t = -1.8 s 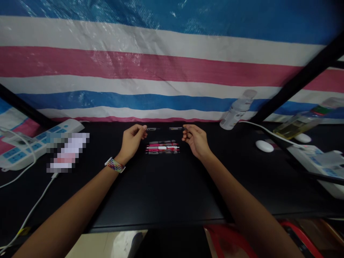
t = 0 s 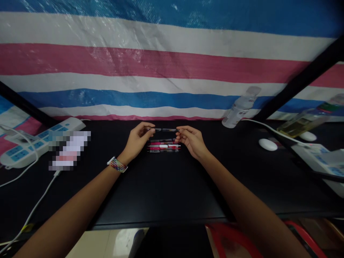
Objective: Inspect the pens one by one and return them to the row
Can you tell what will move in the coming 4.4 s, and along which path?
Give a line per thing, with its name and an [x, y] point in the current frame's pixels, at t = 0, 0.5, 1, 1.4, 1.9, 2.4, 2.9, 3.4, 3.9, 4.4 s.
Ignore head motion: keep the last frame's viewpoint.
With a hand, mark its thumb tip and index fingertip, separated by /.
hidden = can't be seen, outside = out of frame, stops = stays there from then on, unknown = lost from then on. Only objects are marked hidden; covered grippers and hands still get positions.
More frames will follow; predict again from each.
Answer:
left hand: [155, 130]/[154, 127] [158, 133]/[157, 124] [157, 133]/[159, 129] [158, 133]/[159, 130] [158, 132]/[159, 129] [158, 131]/[158, 127] [160, 132]/[159, 128] [159, 132]/[159, 128] [158, 131]/[158, 128] [156, 134]/[159, 133]
right hand: [178, 129]/[177, 129] [177, 130]/[176, 129] [178, 129]/[177, 129] [178, 130]/[177, 130] [180, 128]/[176, 127] [183, 127]/[175, 124] [184, 128]/[178, 124] [184, 128]/[177, 124] [183, 126]/[175, 126] [178, 136]/[172, 134]

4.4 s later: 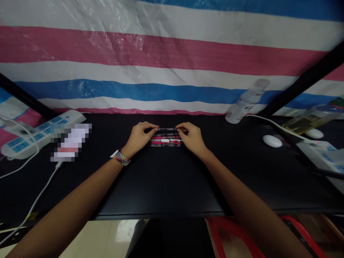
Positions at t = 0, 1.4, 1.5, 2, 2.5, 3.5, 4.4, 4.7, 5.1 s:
black gel pen with grey grip: [167, 129] [169, 134] [169, 135] [169, 139] [165, 142] stops
black gel pen with grey grip: [166, 145] [167, 147] [167, 148] [168, 154] [162, 158] [170, 127] [168, 128] [168, 128] [165, 126]
red gel pen: [166, 143] [167, 146] [167, 146] [168, 151] [161, 153] [167, 154] stops
white and pink pen: [166, 141] [167, 143] [167, 143] [167, 149] [163, 151] [167, 150] stops
clear pen with pink grip: [166, 138] [167, 139] [168, 140] [169, 145] [163, 147] [167, 147] stops
black gel pen with grey grip: [166, 135] [168, 137] [168, 137] [169, 142] [164, 144] stops
left hand: [157, 128]/[160, 127] [162, 129]/[165, 132] [162, 130]/[165, 133] [162, 138]/[165, 139] [157, 136]/[161, 135] [164, 127]/[165, 124] [160, 130]/[160, 130] [159, 129]/[159, 129] [159, 128]/[160, 125]
right hand: [179, 130]/[174, 128] [178, 133]/[171, 129] [178, 134]/[171, 130] [180, 141]/[172, 138] [172, 155]/[166, 155] [181, 118]/[178, 125] [177, 126]/[178, 125] stops

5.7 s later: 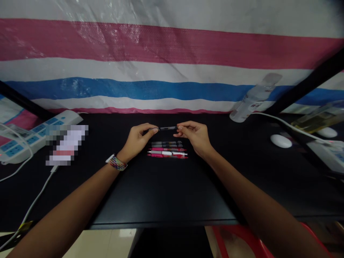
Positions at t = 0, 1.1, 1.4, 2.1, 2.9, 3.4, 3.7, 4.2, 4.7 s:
black gel pen with grey grip: [167, 128] [165, 125] [166, 125] [173, 121] [166, 127] stops
left hand: [159, 128]/[160, 131] [158, 128]/[155, 126] [157, 126]/[153, 129] [150, 122]/[149, 118] [154, 126]/[153, 124] [157, 128]/[153, 128] [157, 128]/[155, 121] [155, 125]/[158, 123] [157, 127]/[158, 127]
right hand: [176, 126]/[177, 126] [180, 124]/[180, 124] [182, 123]/[182, 123] [187, 120]/[188, 121] [181, 126]/[181, 125] stops

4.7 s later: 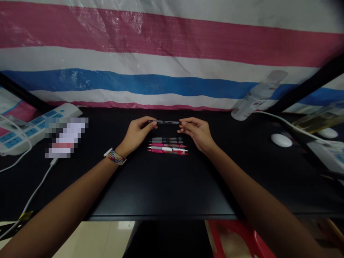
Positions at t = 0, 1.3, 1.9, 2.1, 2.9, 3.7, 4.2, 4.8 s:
black gel pen with grey grip: [168, 123] [169, 121] [169, 121] [170, 120] [165, 130] [167, 135] stops
left hand: [158, 122]/[159, 123] [161, 124]/[160, 120] [162, 125]/[161, 121] [162, 125]/[161, 121] [158, 129]/[160, 127] [158, 135]/[160, 136] [158, 130]/[160, 132] [164, 128]/[166, 131]
right hand: [180, 122]/[180, 121] [187, 121]/[183, 116] [188, 119]/[184, 115] [191, 116]/[183, 113] [176, 133]/[171, 133] [177, 134]/[173, 136] [179, 131]/[173, 132] [172, 132]/[167, 134]

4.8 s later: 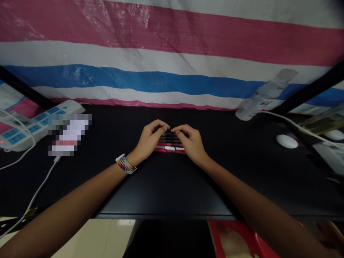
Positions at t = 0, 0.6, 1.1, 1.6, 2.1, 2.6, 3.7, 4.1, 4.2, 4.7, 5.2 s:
red gel pen: [170, 151] [170, 151] [164, 156] [170, 160] [174, 152] [175, 126] [173, 124] [171, 123] [173, 124] [172, 121] [174, 116]
left hand: [168, 126]/[170, 130] [164, 126]/[167, 129] [163, 124]/[166, 129] [165, 126]/[167, 130] [168, 128]/[170, 133] [163, 124]/[165, 124] [162, 121]/[161, 131] [165, 124]/[163, 125] [163, 121]/[163, 127] [157, 116]/[155, 131] [156, 119]/[156, 115]
right hand: [176, 131]/[171, 133] [170, 141]/[170, 148] [165, 154]/[165, 161] [164, 159]/[170, 161] [168, 151]/[170, 155] [184, 126]/[183, 130] [185, 124]/[185, 122] [186, 123]/[185, 121] [186, 123]/[185, 120] [188, 121]/[187, 119] [197, 117]/[195, 116]

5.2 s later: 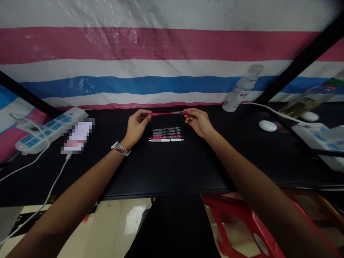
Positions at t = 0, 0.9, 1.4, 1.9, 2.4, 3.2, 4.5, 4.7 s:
left hand: [151, 116]/[152, 113] [149, 111]/[149, 121] [157, 117]/[156, 125] [159, 121]/[158, 113] [155, 117]/[157, 113] [159, 121]/[159, 119] stops
right hand: [186, 111]/[185, 111] [187, 110]/[186, 110] [176, 116]/[177, 116] [176, 115]/[176, 116] [175, 116]/[176, 116] [177, 115]/[177, 116] [182, 110]/[174, 111] [183, 109]/[173, 111]

